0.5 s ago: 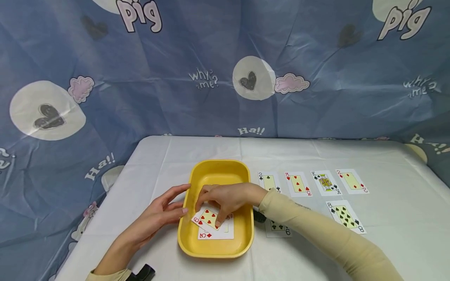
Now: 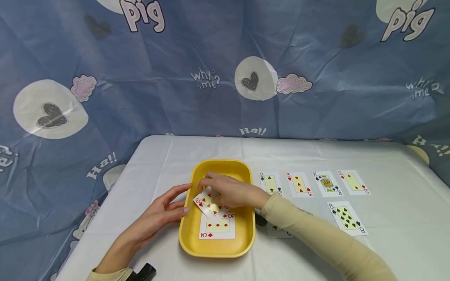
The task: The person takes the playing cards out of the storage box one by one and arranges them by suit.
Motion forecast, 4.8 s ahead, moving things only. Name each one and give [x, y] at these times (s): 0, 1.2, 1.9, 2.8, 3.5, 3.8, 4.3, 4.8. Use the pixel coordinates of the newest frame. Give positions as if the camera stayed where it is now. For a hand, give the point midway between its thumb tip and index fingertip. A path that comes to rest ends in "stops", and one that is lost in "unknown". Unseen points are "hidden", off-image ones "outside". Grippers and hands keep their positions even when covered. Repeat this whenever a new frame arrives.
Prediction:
six of hearts playing card: [212, 205] [221, 170] [279, 187] [314, 219] stops
right hand: [201, 197] [221, 158] [276, 174] [305, 207] [267, 191] [238, 198] [206, 210] [205, 223]

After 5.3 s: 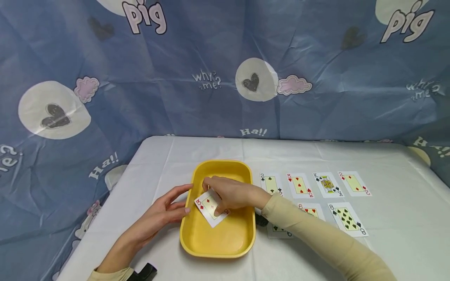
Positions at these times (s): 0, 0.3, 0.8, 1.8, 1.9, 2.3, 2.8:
three of diamonds playing card: [212, 207] [214, 192] [218, 167] [317, 174] [332, 178] [368, 198] [380, 215]
right hand: [205, 203] [210, 179] [220, 157] [317, 161] [330, 165] [362, 184] [369, 202]

